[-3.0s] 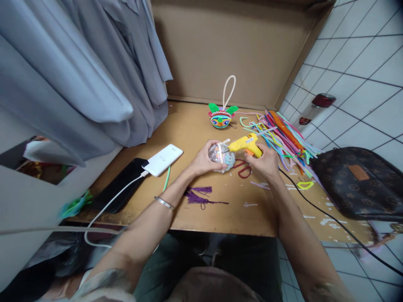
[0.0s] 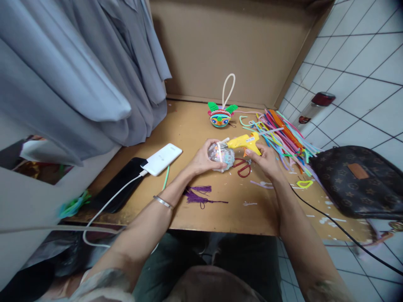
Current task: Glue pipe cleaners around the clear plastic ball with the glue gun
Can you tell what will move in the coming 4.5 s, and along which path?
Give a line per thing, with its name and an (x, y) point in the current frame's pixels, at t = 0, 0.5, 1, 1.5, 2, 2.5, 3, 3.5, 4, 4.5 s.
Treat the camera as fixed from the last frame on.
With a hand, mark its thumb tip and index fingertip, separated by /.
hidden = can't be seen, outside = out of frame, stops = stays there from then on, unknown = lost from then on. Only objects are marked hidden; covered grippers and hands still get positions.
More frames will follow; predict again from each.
yellow hot glue gun: (246, 142) (247, 142) (248, 142) (247, 144) (254, 141) (255, 147) stops
left hand: (226, 166)/(220, 144) (226, 167)/(220, 144) (226, 168)/(220, 144) (226, 167)/(219, 144) (225, 166)/(219, 144) (228, 168)/(222, 145) (231, 171)/(227, 148) (229, 169)/(225, 146) stops
right hand: (245, 150)/(247, 155) (246, 151)/(248, 156) (246, 152)/(246, 155) (246, 152)/(246, 156) (252, 147)/(254, 153) (259, 149)/(260, 144) (237, 152)/(230, 147) (236, 156)/(227, 156) (233, 159)/(225, 160) (232, 161)/(223, 162)

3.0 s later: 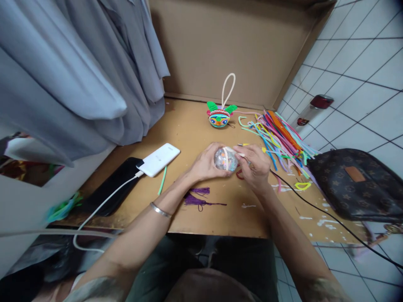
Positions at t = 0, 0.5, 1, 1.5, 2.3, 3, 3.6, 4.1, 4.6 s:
left hand: (229, 173)/(226, 149) (228, 170)/(224, 147) (228, 169)/(223, 147) (226, 168)/(222, 147) (225, 169)/(223, 149) (226, 166)/(225, 150) (226, 185)/(227, 151) (228, 183)/(229, 150) (227, 186)/(230, 151)
right hand: (237, 154)/(230, 149) (235, 158)/(226, 158) (233, 161)/(224, 162) (231, 163)/(223, 164) (231, 164)/(221, 165) (229, 164)/(221, 163) (230, 164)/(222, 163) stops

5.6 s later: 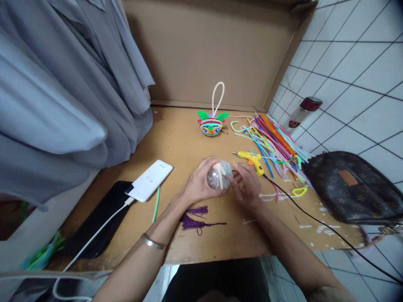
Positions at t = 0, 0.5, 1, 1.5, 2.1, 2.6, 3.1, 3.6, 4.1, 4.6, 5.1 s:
clear plastic ball with pale pipe cleaner: (220, 176) (214, 166) (214, 163) (214, 157) (213, 162) stops
yellow hot glue gun: (251, 158) (250, 157) (252, 154) (253, 138) (240, 148) stops
left hand: (223, 190)/(220, 163) (222, 177)/(209, 154) (221, 175)/(208, 152) (221, 166)/(207, 145) (218, 172)/(210, 148) (218, 174)/(212, 149) stops
right hand: (230, 178)/(231, 166) (248, 161)/(259, 162) (252, 159)/(258, 161) (248, 149)/(256, 142) (238, 156)/(243, 154) stops

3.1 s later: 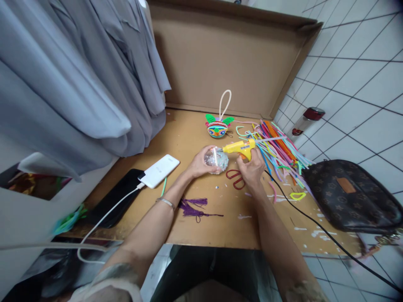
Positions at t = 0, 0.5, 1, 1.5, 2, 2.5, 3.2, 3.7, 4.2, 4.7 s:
right hand: (242, 156)/(244, 154) (242, 157)/(244, 156) (241, 156)/(244, 156) (241, 156)/(243, 155) (240, 157)/(243, 154) (240, 156)/(243, 154) (242, 157)/(244, 155) (247, 161)/(243, 155) (248, 161)/(244, 156) (248, 158)/(248, 154)

